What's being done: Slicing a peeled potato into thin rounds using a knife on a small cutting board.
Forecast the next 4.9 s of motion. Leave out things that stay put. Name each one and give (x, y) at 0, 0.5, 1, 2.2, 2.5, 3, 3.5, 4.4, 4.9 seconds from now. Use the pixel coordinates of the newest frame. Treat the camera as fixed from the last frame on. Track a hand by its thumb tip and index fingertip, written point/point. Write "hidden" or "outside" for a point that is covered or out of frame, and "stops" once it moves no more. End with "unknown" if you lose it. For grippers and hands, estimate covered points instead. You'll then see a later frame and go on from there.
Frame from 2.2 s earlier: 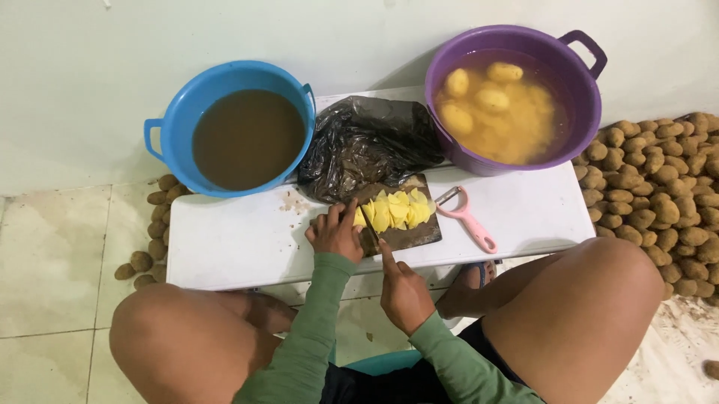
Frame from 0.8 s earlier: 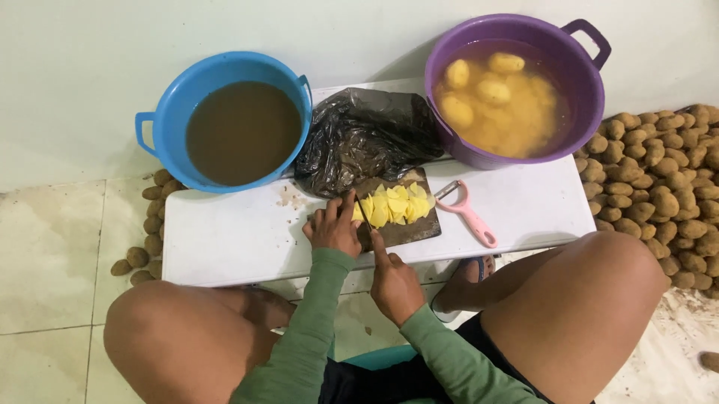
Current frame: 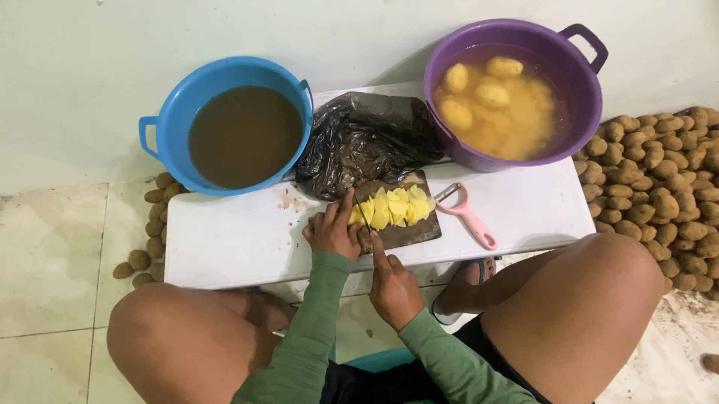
left hand: (355, 223)/(349, 190) (352, 223)/(350, 189) (355, 223)/(352, 187) (362, 228)/(371, 208) (362, 228)/(371, 205) (350, 224)/(347, 201) (351, 218)/(342, 190) (350, 217)/(354, 189) (355, 219)/(354, 191)

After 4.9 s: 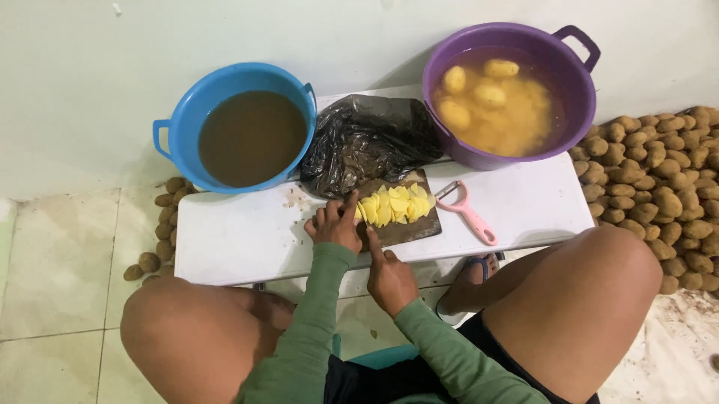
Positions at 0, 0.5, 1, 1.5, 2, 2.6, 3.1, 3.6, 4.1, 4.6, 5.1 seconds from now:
right hand: (378, 263)/(371, 228) (380, 261)/(373, 227) (378, 263)/(371, 227) (376, 261)/(370, 227) (378, 262)/(372, 227) (376, 264)/(369, 227) (376, 260)/(369, 225) (382, 262)/(375, 225) (376, 261)/(369, 223) (379, 248)/(372, 215) (378, 263)/(368, 229)

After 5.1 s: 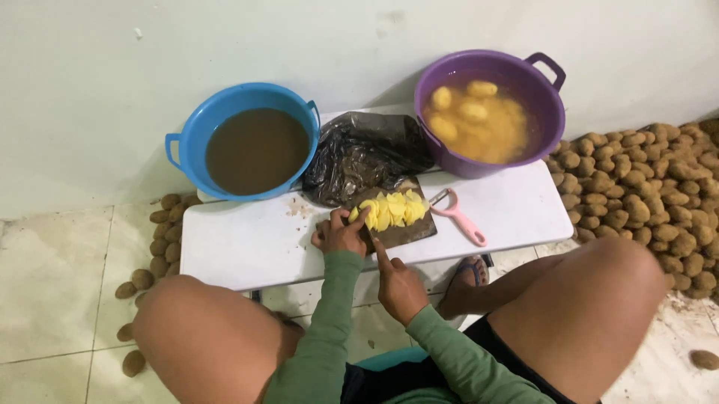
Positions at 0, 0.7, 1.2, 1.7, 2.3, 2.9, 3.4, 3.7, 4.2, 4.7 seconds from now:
small kitchen knife: (372, 235) (387, 228) (378, 223) (377, 229) stops
left hand: (355, 234)/(371, 211) (365, 230)/(354, 204) (365, 228)/(360, 212) (364, 227)/(362, 213) (363, 226)/(363, 196) (366, 224)/(365, 198) (362, 225)/(358, 198) (359, 226)/(351, 194) (365, 226)/(366, 202) (366, 224)/(363, 207)
right hand: (387, 271)/(378, 238) (409, 258)/(396, 230) (397, 268)/(387, 230) (392, 272)/(381, 231) (388, 271)/(378, 231) (389, 269)/(379, 230) (394, 279)/(385, 238) (391, 276)/(383, 235) (389, 269)/(380, 232) (390, 270)/(383, 230)

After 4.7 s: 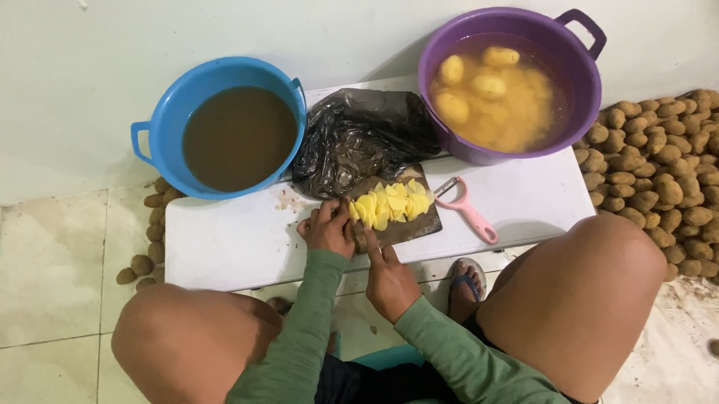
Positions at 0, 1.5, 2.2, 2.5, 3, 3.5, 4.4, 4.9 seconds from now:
left hand: (352, 219)/(349, 201) (352, 220)/(346, 193) (348, 223)/(341, 184) (348, 227)/(346, 186) (353, 220)/(354, 186) (352, 216)/(348, 202) stops
right hand: (378, 268)/(369, 226) (385, 284)/(379, 241) (374, 279)/(363, 235) (375, 276)/(362, 233) (377, 269)/(368, 228) (380, 272)/(373, 232) (373, 271)/(364, 229) (370, 264)/(360, 223)

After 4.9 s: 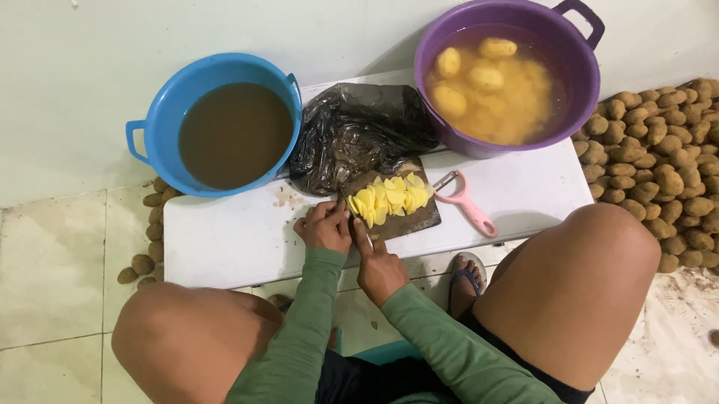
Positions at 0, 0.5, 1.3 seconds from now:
right hand: (369, 262)/(359, 220) (381, 273)/(372, 231) (372, 270)/(362, 228)

